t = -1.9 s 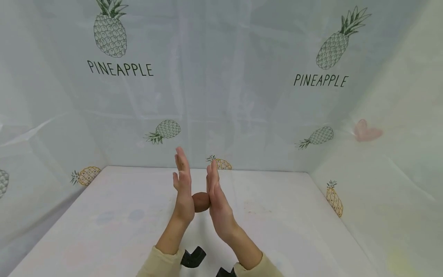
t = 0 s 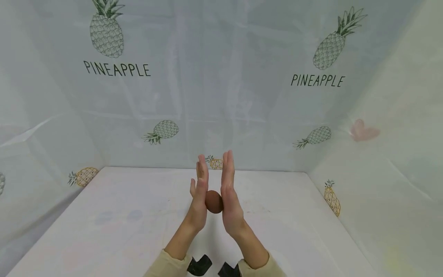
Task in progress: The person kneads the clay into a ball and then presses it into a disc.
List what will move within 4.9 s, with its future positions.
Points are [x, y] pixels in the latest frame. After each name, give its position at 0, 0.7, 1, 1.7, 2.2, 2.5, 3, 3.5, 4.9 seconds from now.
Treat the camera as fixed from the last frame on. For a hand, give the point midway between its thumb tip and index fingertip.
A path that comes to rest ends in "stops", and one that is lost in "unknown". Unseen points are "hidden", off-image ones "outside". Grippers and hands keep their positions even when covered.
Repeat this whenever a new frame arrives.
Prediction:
brown clay lump: [214, 202] [216, 201] [203, 203] [215, 201] [227, 202] [211, 203] [206, 201] [225, 201] [220, 201]
left hand: [201, 168] [204, 170] [189, 163] [202, 169] [215, 176] [199, 168] [190, 165] [214, 174] [207, 171]
right hand: [232, 166] [226, 166] [216, 172] [236, 162] [240, 160] [221, 168] [222, 168] [243, 160] [241, 161]

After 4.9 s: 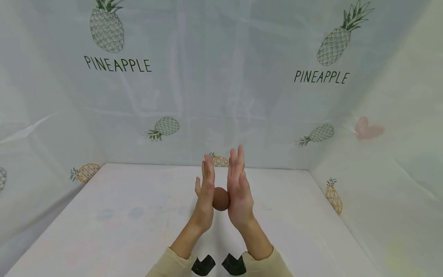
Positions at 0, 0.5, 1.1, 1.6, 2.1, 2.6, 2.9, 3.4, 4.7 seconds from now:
brown clay lump: [221, 199] [220, 199] [207, 200] [223, 200] [213, 200] [205, 200] [215, 200] [224, 201] [226, 199]
left hand: [208, 169] [206, 168] [192, 162] [211, 169] [202, 166] [190, 161] [203, 166] [213, 172] [215, 172]
right hand: [242, 159] [235, 162] [223, 167] [242, 159] [224, 165] [220, 167] [233, 162] [238, 160] [242, 158]

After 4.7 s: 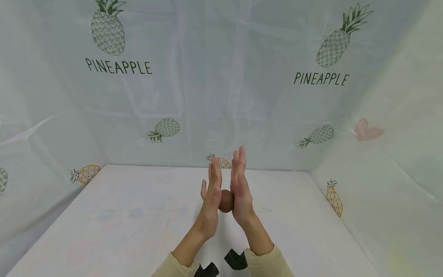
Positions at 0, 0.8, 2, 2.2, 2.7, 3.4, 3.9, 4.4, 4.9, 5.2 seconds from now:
brown clay lump: [226, 201] [204, 202] [211, 200] [203, 201] [212, 201] [217, 202] [203, 202] [218, 201] [214, 202] [203, 203]
left hand: [215, 174] [188, 162] [196, 166] [187, 162] [198, 166] [203, 169] [187, 163] [206, 170] [202, 168] [187, 162]
right hand: [242, 159] [220, 170] [224, 167] [218, 170] [231, 166] [229, 165] [218, 170] [236, 162] [226, 165] [215, 170]

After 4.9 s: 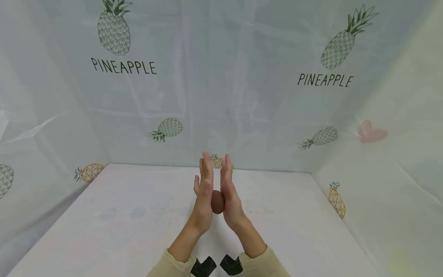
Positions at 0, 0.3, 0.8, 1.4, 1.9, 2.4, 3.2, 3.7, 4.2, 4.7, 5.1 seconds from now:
brown clay lump: [217, 202] [206, 202] [213, 201] [228, 201] [209, 201] [218, 200] [214, 201] [218, 200] [210, 199] [222, 200] [207, 201]
left hand: [205, 167] [191, 162] [199, 165] [215, 172] [196, 163] [205, 167] [200, 166] [203, 169] [193, 165] [205, 170] [189, 163]
right hand: [229, 165] [218, 170] [230, 168] [243, 161] [224, 169] [236, 165] [228, 168] [240, 165] [230, 169] [239, 164] [222, 170]

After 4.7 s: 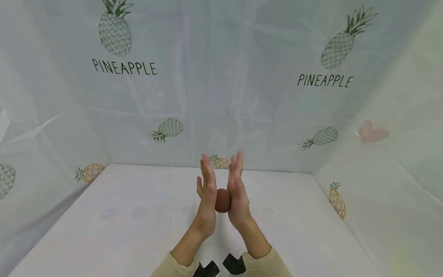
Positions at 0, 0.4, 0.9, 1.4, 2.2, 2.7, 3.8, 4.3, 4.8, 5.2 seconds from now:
brown clay lump: [223, 200] [208, 201] [224, 202] [227, 201] [201, 202] [202, 200] [228, 200] [213, 200] [209, 202] [222, 202]
left hand: [206, 170] [190, 163] [213, 171] [215, 173] [178, 159] [179, 160] [215, 173] [191, 163] [191, 162] [212, 170]
right hand: [240, 164] [223, 170] [244, 162] [242, 161] [216, 173] [222, 171] [244, 160] [225, 167] [226, 169] [242, 163]

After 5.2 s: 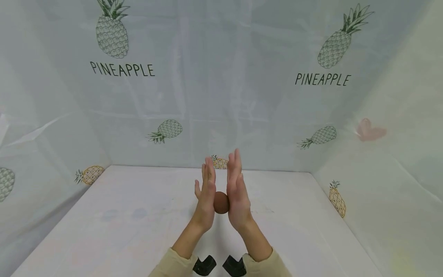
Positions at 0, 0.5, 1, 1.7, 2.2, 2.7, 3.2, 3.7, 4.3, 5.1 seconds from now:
brown clay lump: [221, 202] [230, 203] [213, 204] [206, 203] [222, 203] [212, 203] [216, 204] [213, 203] [211, 203] [226, 195]
left hand: [210, 170] [219, 176] [199, 167] [193, 164] [212, 172] [197, 167] [202, 169] [198, 169] [194, 168] [200, 162]
right hand: [240, 163] [251, 159] [223, 168] [217, 171] [238, 162] [225, 167] [233, 165] [228, 165] [225, 165] [236, 158]

